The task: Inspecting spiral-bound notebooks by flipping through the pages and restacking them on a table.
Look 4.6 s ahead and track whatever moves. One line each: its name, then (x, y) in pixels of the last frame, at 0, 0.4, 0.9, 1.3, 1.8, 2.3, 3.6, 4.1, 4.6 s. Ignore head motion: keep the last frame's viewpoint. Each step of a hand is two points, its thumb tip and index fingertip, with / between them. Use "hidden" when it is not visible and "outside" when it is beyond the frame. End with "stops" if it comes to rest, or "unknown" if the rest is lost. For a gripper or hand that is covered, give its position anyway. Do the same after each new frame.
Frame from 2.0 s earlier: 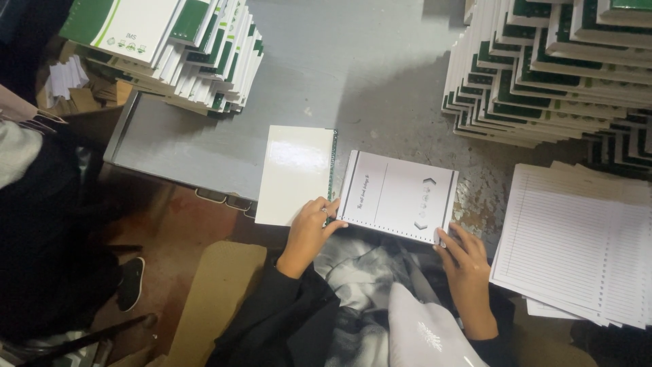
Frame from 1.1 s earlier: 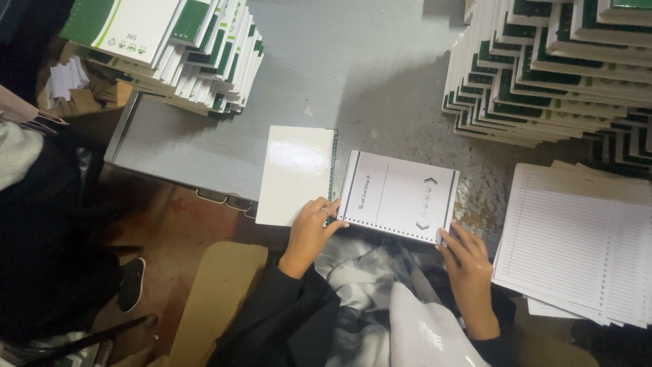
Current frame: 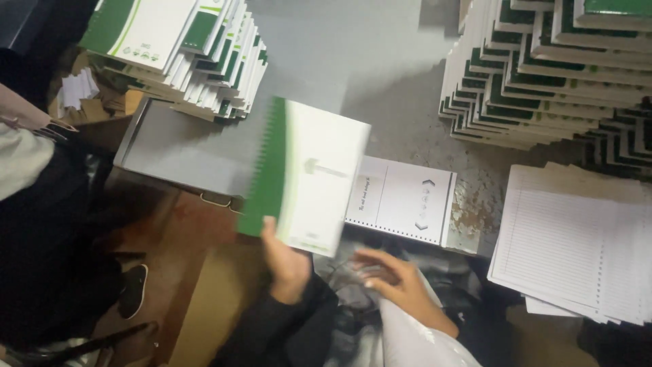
green and white notebook front cover: (305, 175) (397, 184) (390, 236) (402, 196) (401, 196) (400, 196) (396, 215) (395, 240) (407, 209)
left hand: (269, 218)/(295, 202) (323, 229)/(340, 204) (337, 215)/(332, 197) (355, 190)/(343, 168) (359, 189)/(345, 169) (358, 191)/(344, 169) (343, 223)/(340, 214) (339, 249)/(338, 228) (350, 213)/(337, 189)
right hand: (363, 282)/(355, 251) (420, 249)/(427, 229) (457, 235)/(482, 210) (442, 221)/(465, 199) (438, 215)/(458, 197) (436, 217)/(453, 199) (440, 247)/(468, 225) (437, 276)/(468, 248) (447, 232)/(460, 215)

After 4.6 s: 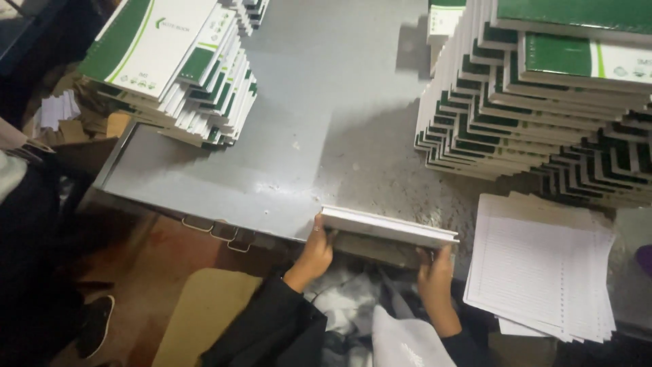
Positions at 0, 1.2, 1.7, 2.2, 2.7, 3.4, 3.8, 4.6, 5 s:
green and white notebook front cover: (387, 232) (600, 75) outside outside (540, 22) stops
green and white notebook front cover: (148, 36) (148, 36) (148, 36) (148, 36) (148, 36) (136, 49) (321, 182) (355, 221) (304, 183)
left hand: (333, 237)/(320, 213) (276, 199)/(292, 192) (257, 200)/(273, 192) (259, 195)/(274, 188) (182, 161)/(206, 159) (167, 91)/(180, 95) (340, 233)/(353, 237) (368, 272)/(372, 244) (296, 232)/(296, 224)
right hand: (424, 256)/(436, 239) (608, 163)/(630, 114) (619, 14)/outside (606, 96)/(592, 68) (529, 210)/(510, 175) (429, 255)/(403, 243) (386, 230)/(368, 212) (398, 225)/(396, 214) (398, 234)/(403, 219)

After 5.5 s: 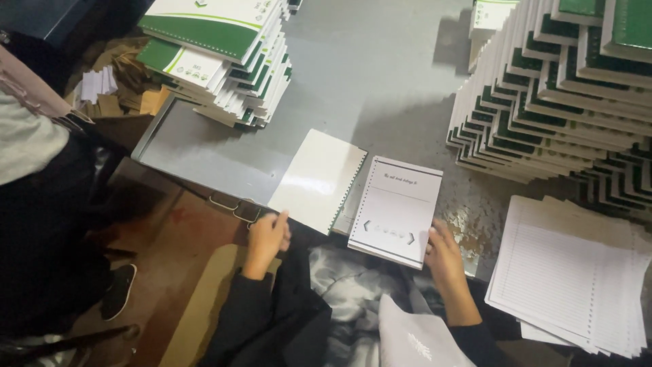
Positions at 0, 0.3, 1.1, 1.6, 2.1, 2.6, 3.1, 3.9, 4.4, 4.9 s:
block of punched notebook pages: (395, 211) (395, 213) (344, 218) (335, 233) (433, 241) (397, 236) (433, 218) (410, 206) (397, 227) (411, 230)
cream punched notebook back cover: hidden hidden (439, 208) (396, 214) (381, 190) stops
left hand: (288, 211)/(287, 222) (328, 217)/(332, 216) (317, 216)/(317, 204) (321, 211)/(328, 200) (393, 224)/(396, 222) (378, 238)/(381, 227) (392, 219)/(400, 202) (387, 217)/(380, 209) (377, 228)/(376, 215) (383, 229)/(385, 210)
right hand: (427, 231)/(430, 220) (426, 238)/(430, 225) (469, 235)/(482, 217) (429, 212)/(437, 196) (455, 269)/(460, 241) (377, 278)/(393, 252) (451, 235)/(457, 220) (430, 238)/(444, 233) (419, 249)/(434, 234) (436, 247)/(437, 228)

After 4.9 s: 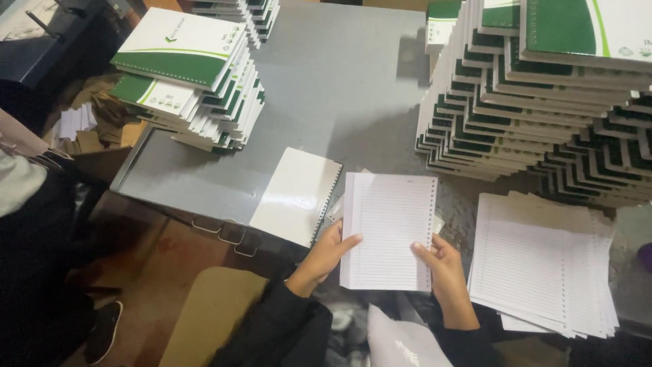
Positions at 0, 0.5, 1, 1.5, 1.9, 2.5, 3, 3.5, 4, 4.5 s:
left hand: (361, 233)/(362, 215) (362, 227)/(349, 208) (392, 216)/(392, 216) (393, 215)/(397, 216) (396, 216)/(399, 215) (394, 210)/(396, 199) (397, 217)/(400, 214) (395, 213)/(396, 200) (398, 216)/(399, 215) (391, 215)/(391, 198)
right hand: (413, 245)/(413, 228) (402, 244)/(412, 233) (408, 233)/(409, 227) (400, 225)/(417, 202) stops

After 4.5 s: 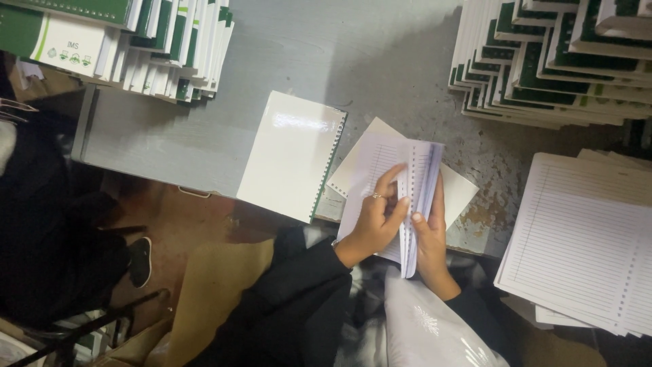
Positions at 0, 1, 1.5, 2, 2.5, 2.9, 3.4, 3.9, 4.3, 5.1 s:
block of punched notebook pages: (391, 205) (391, 205) (391, 205) (397, 206) (397, 214) (391, 214) (392, 213) (501, 226) (414, 227) (405, 194)
cream punched notebook back cover: (367, 154) (367, 154) (367, 154) (367, 154) (367, 154) (367, 154) (367, 154) (394, 189) (344, 173) (391, 231)
few lined punched sheets: hidden hidden hidden hidden (391, 231) (589, 268) (597, 300) stops
left hand: (407, 200)/(408, 176) (406, 199)/(410, 180) (415, 201)/(416, 199) (398, 195)/(402, 197) (380, 203)/(388, 168) (323, 225)/(328, 242) (362, 242)/(363, 235) (384, 227)/(390, 196) (330, 205)/(362, 196) (356, 199)/(338, 171)
right hand: (414, 209)/(440, 173) (415, 210)/(442, 173) (414, 210)/(442, 174) (433, 209)/(450, 179) (427, 240)/(433, 217) (622, 288)/outside (389, 276)/(387, 242) (537, 268)/(557, 257) (462, 242)/(460, 224) (442, 214)/(455, 193)

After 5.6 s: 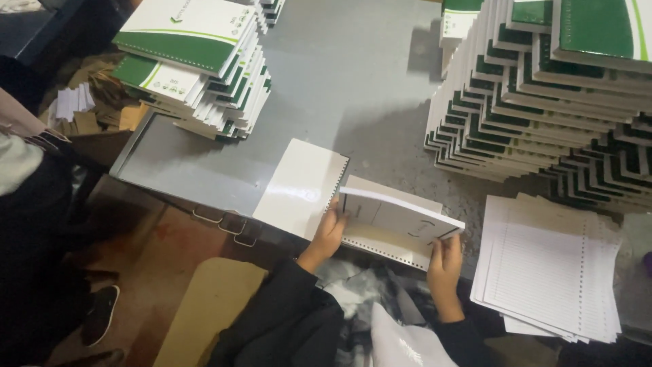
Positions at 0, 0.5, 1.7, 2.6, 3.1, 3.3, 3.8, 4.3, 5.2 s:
green and white notebook front cover: (301, 189) (301, 189) (301, 189) (301, 189) (301, 189) (301, 189) (301, 189) (281, 183) (390, 212)
left hand: (348, 208)/(354, 192) (346, 209)/(350, 202) (347, 214)/(337, 206) (345, 241)/(335, 212) (337, 241)/(336, 215) (338, 242)/(337, 215) (336, 247)/(330, 209) (263, 215)/(265, 203) (348, 221)/(337, 200)
right hand: (439, 242)/(446, 225) (441, 248)/(442, 237) (439, 244)/(446, 235) (416, 272)/(441, 241) (422, 270)/(441, 243) (422, 269)/(440, 244) (424, 268)/(445, 237) (420, 263)/(421, 246) (444, 229)/(451, 218)

